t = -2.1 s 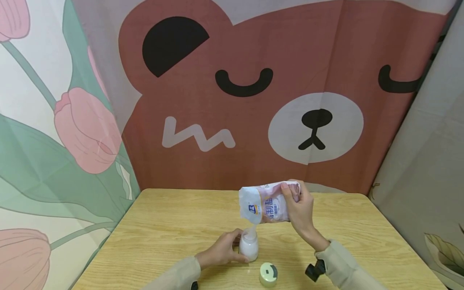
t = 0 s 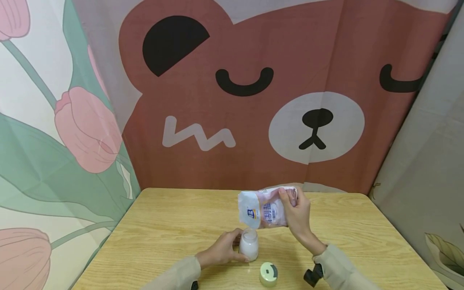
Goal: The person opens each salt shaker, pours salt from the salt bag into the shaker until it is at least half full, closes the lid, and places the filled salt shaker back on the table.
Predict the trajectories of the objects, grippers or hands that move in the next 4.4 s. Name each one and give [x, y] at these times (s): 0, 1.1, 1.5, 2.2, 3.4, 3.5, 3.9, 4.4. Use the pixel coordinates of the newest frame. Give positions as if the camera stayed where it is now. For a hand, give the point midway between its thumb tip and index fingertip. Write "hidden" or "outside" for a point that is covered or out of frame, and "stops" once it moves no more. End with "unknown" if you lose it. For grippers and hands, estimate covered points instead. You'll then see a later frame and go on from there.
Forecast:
pink and white salt bag: [268, 208] [266, 210] [266, 211] [269, 212] [277, 210] [278, 210] stops
right hand: [284, 192] [281, 195] [282, 195] [288, 200] [293, 203] [293, 204] [294, 206] [297, 207]

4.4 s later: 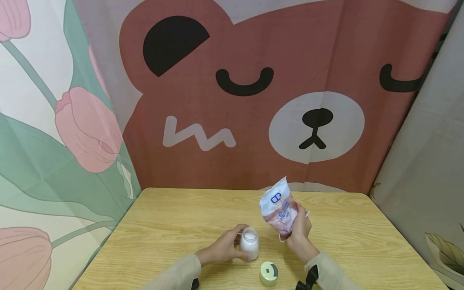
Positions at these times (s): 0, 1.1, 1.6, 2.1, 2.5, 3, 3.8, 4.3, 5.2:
pink and white salt bag: [281, 209] [280, 211] [279, 212] [280, 212] [281, 213] [280, 214] [281, 219] [280, 222] [286, 227]
left hand: [253, 241] [258, 216] [261, 208] [266, 207] [265, 207] [266, 206] [270, 208] [272, 208] [278, 212]
right hand: [296, 207] [295, 206] [295, 207] [295, 207] [295, 207] [299, 208] [301, 215] [293, 226] [293, 237]

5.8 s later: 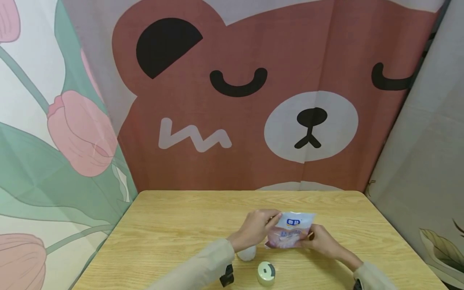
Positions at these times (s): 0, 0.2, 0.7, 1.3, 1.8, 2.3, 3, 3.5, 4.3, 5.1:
left hand: [285, 217] [286, 219] [284, 222] [280, 217] [277, 218] [270, 221] [263, 224] [259, 227] [256, 232] [253, 242]
right hand: [298, 239] [301, 238] [301, 241] [302, 239] [304, 234] [309, 227] [326, 226] [302, 241] [273, 265] [263, 272]

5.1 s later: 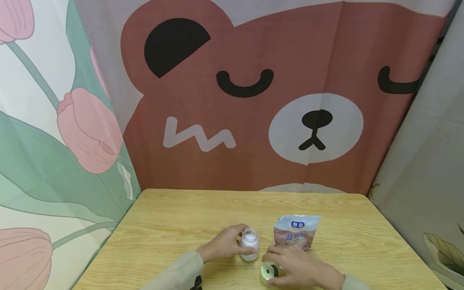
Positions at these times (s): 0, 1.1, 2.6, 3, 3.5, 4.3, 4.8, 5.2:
pale green shaker lid: [270, 273] [265, 248] [251, 231] stops
right hand: [267, 273] [262, 250] [248, 229] stops

